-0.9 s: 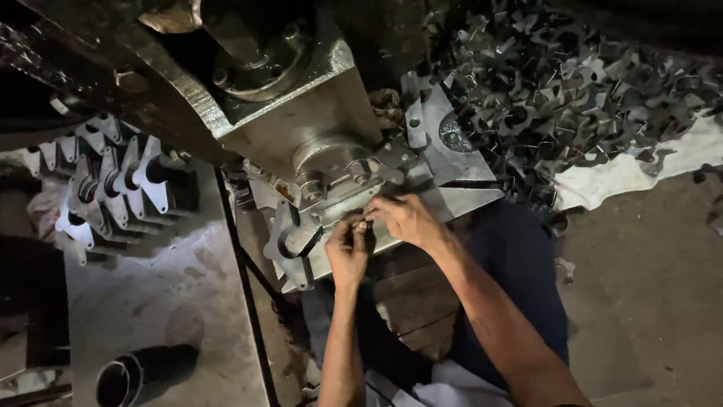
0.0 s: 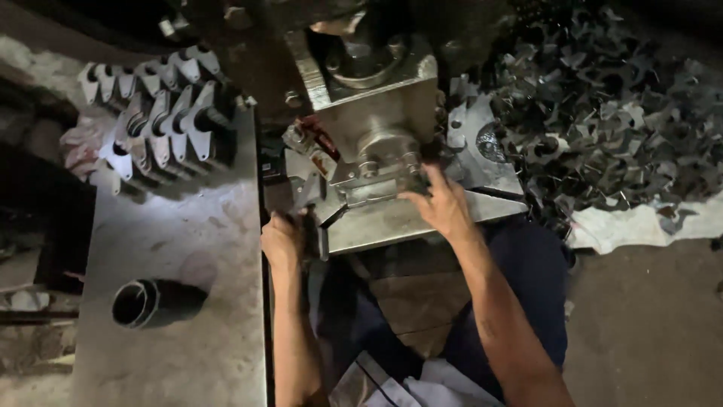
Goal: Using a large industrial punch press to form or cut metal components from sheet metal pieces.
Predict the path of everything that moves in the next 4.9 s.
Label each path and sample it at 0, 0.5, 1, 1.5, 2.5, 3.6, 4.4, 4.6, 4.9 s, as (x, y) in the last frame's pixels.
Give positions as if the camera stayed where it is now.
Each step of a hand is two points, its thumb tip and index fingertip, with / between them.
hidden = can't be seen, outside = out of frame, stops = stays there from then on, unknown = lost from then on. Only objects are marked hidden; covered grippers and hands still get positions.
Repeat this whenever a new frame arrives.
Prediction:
dark notched metal plate: (413, 183) (422, 196) hidden hidden hidden hidden hidden hidden hidden
dark notched metal plate: (308, 224) (303, 208) (349, 207) (334, 191) (374, 182) (371, 206) (385, 201) hidden hidden
dark notched metal plate: hidden hidden (284, 222) (284, 222) (284, 222) (284, 222) (296, 211) (291, 209) (330, 225)
left hand: (304, 211)/(285, 218) (299, 206)/(289, 213) (340, 188)/(341, 205) (326, 202)/(326, 210) (353, 198)/(353, 183) (362, 216)/(362, 210) (288, 218)/(273, 226) (287, 215)/(279, 215) (312, 221)/(310, 234)
right hand: (406, 192)/(416, 169) (449, 174)/(449, 179) (368, 212)/(366, 228) (356, 201)/(358, 215) (402, 181)/(388, 185) (396, 204)/(380, 198) (417, 203)/(415, 198) (534, 150)/(513, 146) (364, 219)/(355, 241)

